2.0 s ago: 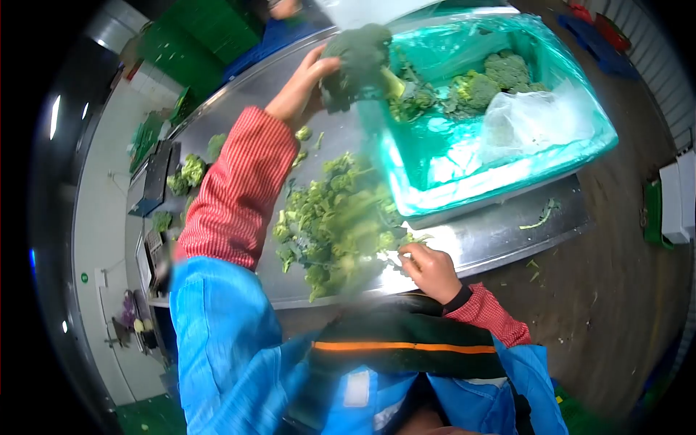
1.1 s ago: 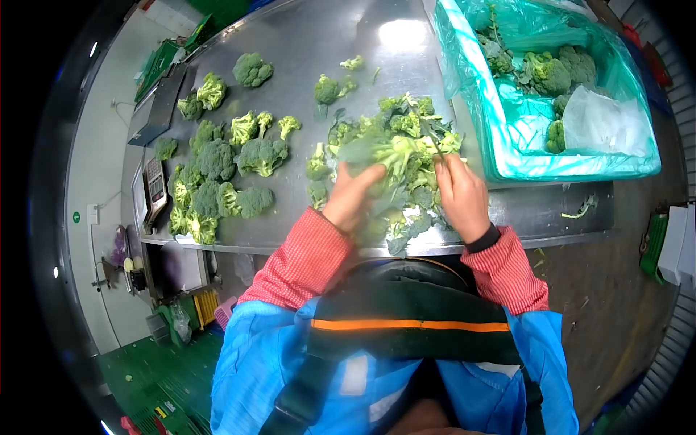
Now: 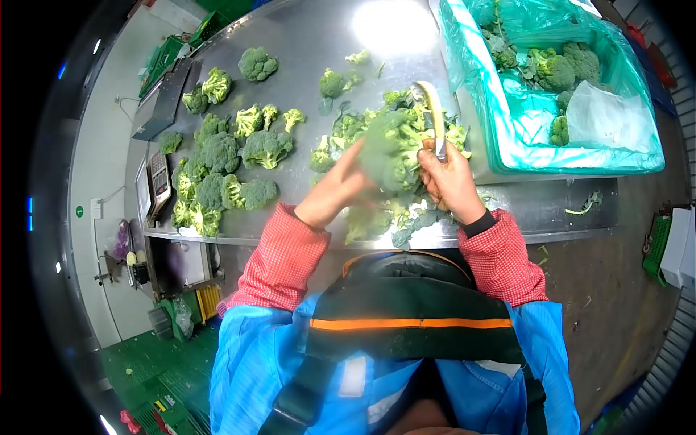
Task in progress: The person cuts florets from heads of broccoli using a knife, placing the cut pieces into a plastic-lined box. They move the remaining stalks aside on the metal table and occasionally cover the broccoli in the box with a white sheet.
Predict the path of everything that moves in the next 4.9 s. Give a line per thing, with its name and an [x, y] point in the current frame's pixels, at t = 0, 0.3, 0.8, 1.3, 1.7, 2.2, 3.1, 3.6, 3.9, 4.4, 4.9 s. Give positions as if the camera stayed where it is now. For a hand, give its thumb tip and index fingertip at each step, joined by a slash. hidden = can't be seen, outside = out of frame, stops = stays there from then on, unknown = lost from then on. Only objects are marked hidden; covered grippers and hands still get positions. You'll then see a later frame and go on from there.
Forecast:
curved knife: [436, 117] [413, 131] [395, 170] hidden hidden hidden hidden [446, 155] [441, 153] [435, 151] [429, 149]
broccoli head: [394, 150] [378, 151] [351, 151] [299, 156] [238, 177] stops
broccoli head: [498, 49] [498, 49] [498, 49] [498, 49] [498, 49] [515, 55] outside [392, 150] [389, 146] [393, 142] [382, 157]
left hand: [370, 175]/[369, 141] [380, 172]/[359, 138] [363, 176]/[340, 132] [289, 160]/[283, 148] [264, 122]/[252, 120] [505, 60]/[509, 43] outside [389, 143]/[343, 139] [390, 146]/[350, 144] [393, 152]/[371, 140] [356, 159]/[367, 157]
right hand: [416, 156]/[418, 147] [416, 168]/[416, 168] [425, 182]/[432, 183] [415, 190]/[420, 189] [419, 210]/[426, 205] [480, 211]/[483, 203] [483, 219]/[486, 211] [456, 185]/[459, 173] [449, 180]/[450, 180] [441, 156]/[441, 152] [436, 175]/[441, 175]

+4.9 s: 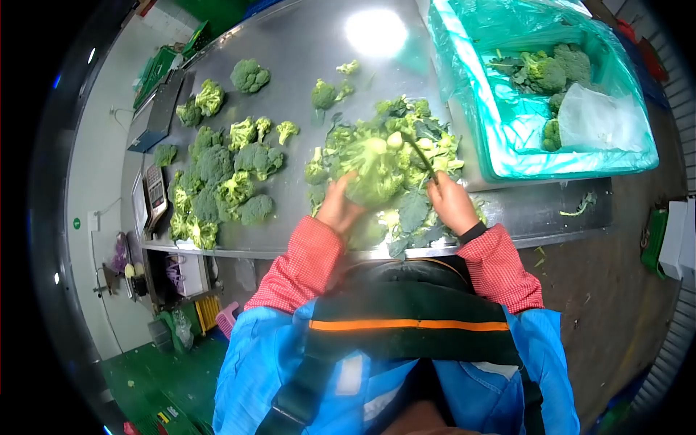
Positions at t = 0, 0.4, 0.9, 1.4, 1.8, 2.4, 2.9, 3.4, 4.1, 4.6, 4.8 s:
curved knife: [422, 159] [386, 167] [393, 147] [397, 132] [370, 174] [366, 183] hidden hidden hidden hidden hidden
broccoli head: [375, 169] [365, 166] [354, 192] [360, 186] [354, 191] [281, 190] [261, 183] hidden hidden hidden hidden
broccoli head: [542, 73] [542, 73] [542, 73] [542, 73] [542, 73] [542, 73] [542, 73] [542, 73] [544, 63] [532, 49] [518, 36]
left hand: [350, 171]/[361, 168] [372, 188]/[352, 150] [330, 175]/[348, 173] [350, 183]/[351, 161] [330, 183]/[349, 175] [282, 190]/[272, 163] [250, 177]/[261, 171] [238, 88]/[248, 86] [559, 89]/[570, 76] [546, 40]/[525, 13] [526, 17]/[497, 3]
right hand: [429, 185]/[435, 183] [398, 174]/[406, 169] [389, 188]/[397, 152] [403, 161]/[395, 159] [407, 187]/[411, 187] [385, 189]/[390, 187] [391, 184]/[395, 181] [411, 212]/[416, 207] [497, 219]/[497, 209] [494, 227]/[496, 220] [492, 223]/[494, 217]

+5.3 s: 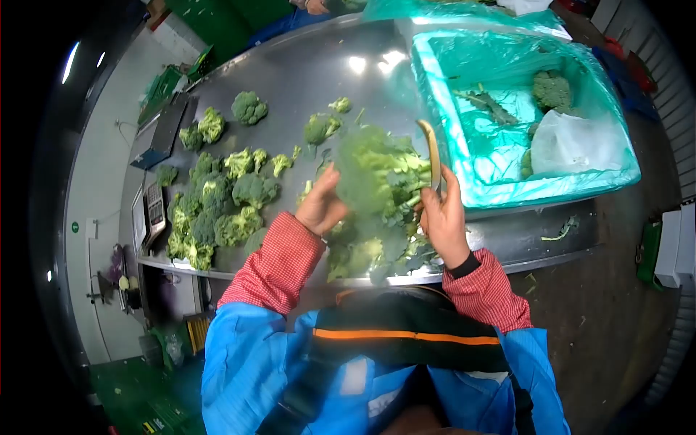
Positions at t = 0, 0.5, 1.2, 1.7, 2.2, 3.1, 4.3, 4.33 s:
curved knife: [433, 154] [400, 176] hidden hidden hidden [367, 205] stops
broccoli head: [377, 174] [364, 200] [377, 202] [333, 185] [313, 161] [328, 191] [328, 199] [327, 198]
left hand: [337, 172]/[359, 151] [363, 207]/[341, 185] [377, 222]/[350, 190] [330, 198]/[311, 158] [311, 187]/[296, 137] [325, 219]/[311, 165] [315, 208]/[307, 179] [310, 209]/[303, 180]
right hand: [423, 191]/[436, 168] [406, 201]/[412, 185] [406, 230]/[409, 228] [400, 229]/[410, 227] [416, 233]/[422, 224] [384, 228]/[391, 228] [394, 221]/[389, 211] [401, 217]/[397, 207]

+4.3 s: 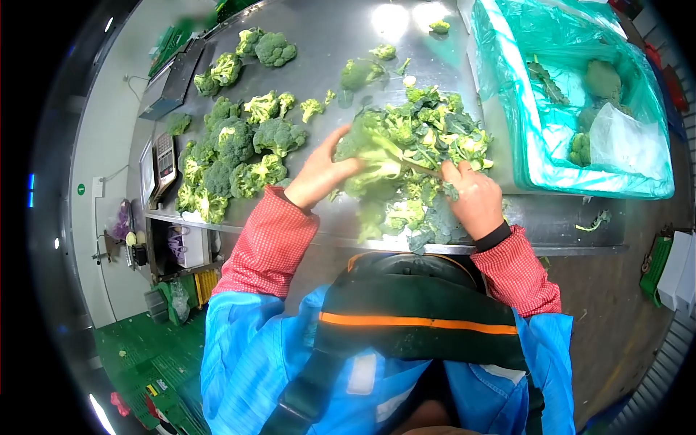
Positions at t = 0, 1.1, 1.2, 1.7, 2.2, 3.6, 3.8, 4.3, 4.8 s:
curved knife: [415, 166] hidden hidden hidden hidden hidden [478, 210] hidden hidden
large broccoli head: [580, 149] [580, 149] [580, 149] [580, 149] [586, 155] [566, 49] [479, 27] [406, 162] [408, 160]
white sheet: [626, 145] [626, 145] [626, 145] [532, 71] [536, 87] stops
left hand: [356, 161]/[345, 128] [607, 151]/[649, 140] [613, 155]/[649, 154] [513, 54]/[522, 44] [600, 164]/[614, 164] [591, 62]/[583, 17] [498, 34]/outside [398, 188]/[385, 136] [398, 186]/[385, 140]
right hand: [455, 182]/[454, 171] [496, 217]/[496, 203] [511, 214]/[515, 197] [516, 225]/[518, 212] [524, 226]/[527, 212] [512, 239]/[519, 221] [491, 233]/[493, 218] [465, 193]/[470, 186] [452, 176]/[452, 169]

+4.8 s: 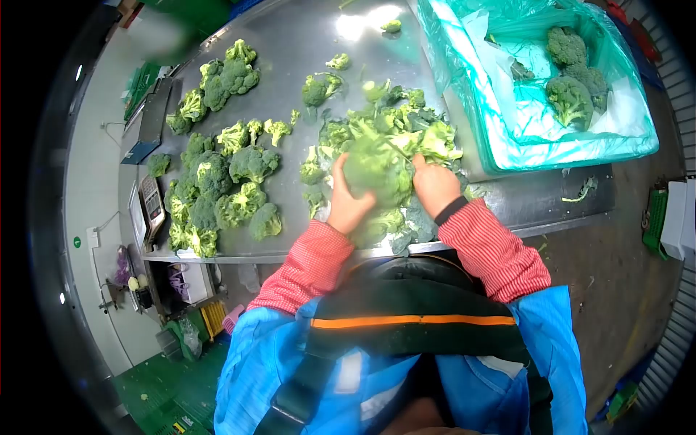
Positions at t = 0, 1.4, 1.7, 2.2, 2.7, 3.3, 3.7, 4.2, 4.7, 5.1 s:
curved knife: hidden hidden hidden [370, 196] [377, 183] [374, 194] [372, 197] [357, 184] [380, 143] [375, 186]
large broccoli head: [378, 165] [335, 187] [317, 188] [331, 201] [326, 198] [326, 205] [328, 204] [325, 207] [354, 177] [336, 179]
left hand: [369, 194]/[348, 151] [308, 214]/[315, 154] [292, 203]/[291, 146] [301, 190]/[316, 155] [292, 176]/[315, 161] [300, 173]/[327, 176] [299, 180]/[326, 184] [285, 177]/[321, 185] [341, 187]/[324, 150] [330, 176]/[311, 150]
right hand: [423, 174]/[422, 167] [408, 197]/[415, 194] [429, 186]/[435, 186] [404, 199]/[408, 195] [391, 191]/[397, 183] [401, 193]/[404, 190] [400, 191]/[399, 189] [368, 206]/[364, 176] [376, 175]/[378, 177] [411, 197]/[412, 193]

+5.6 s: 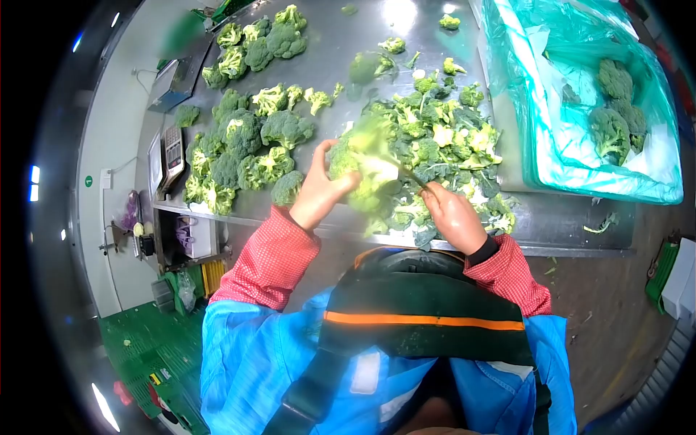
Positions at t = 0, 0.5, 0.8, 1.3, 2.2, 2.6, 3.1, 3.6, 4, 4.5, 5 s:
curved knife: [411, 176] [413, 143] [440, 128] [414, 169] [402, 181] [404, 180] [397, 180] [390, 181] hidden hidden hidden
large broccoli head: [363, 166] [377, 174] [396, 156] [374, 143] [352, 153] [366, 167] [345, 162] [368, 187] [257, 182] [278, 169] hidden
left hand: [355, 174]/[338, 140] [347, 161]/[373, 153] [401, 193]/[368, 131] [365, 173]/[345, 124] [347, 178]/[319, 132] [356, 191]/[338, 142] [328, 164]/[336, 150] [356, 193]/[360, 182] [250, 189]/[245, 186] [266, 144]/[228, 135] [617, 124]/[632, 105]
right hand: [426, 199]/[425, 194] [402, 183]/[405, 157] [426, 161]/[420, 170] [450, 184]/[454, 184] [423, 199]/[430, 197] [430, 192]/[435, 190] [430, 194]/[434, 189] [419, 196]/[425, 190] [428, 190]/[430, 186] [449, 212]/[450, 205] [521, 230]/[524, 226]

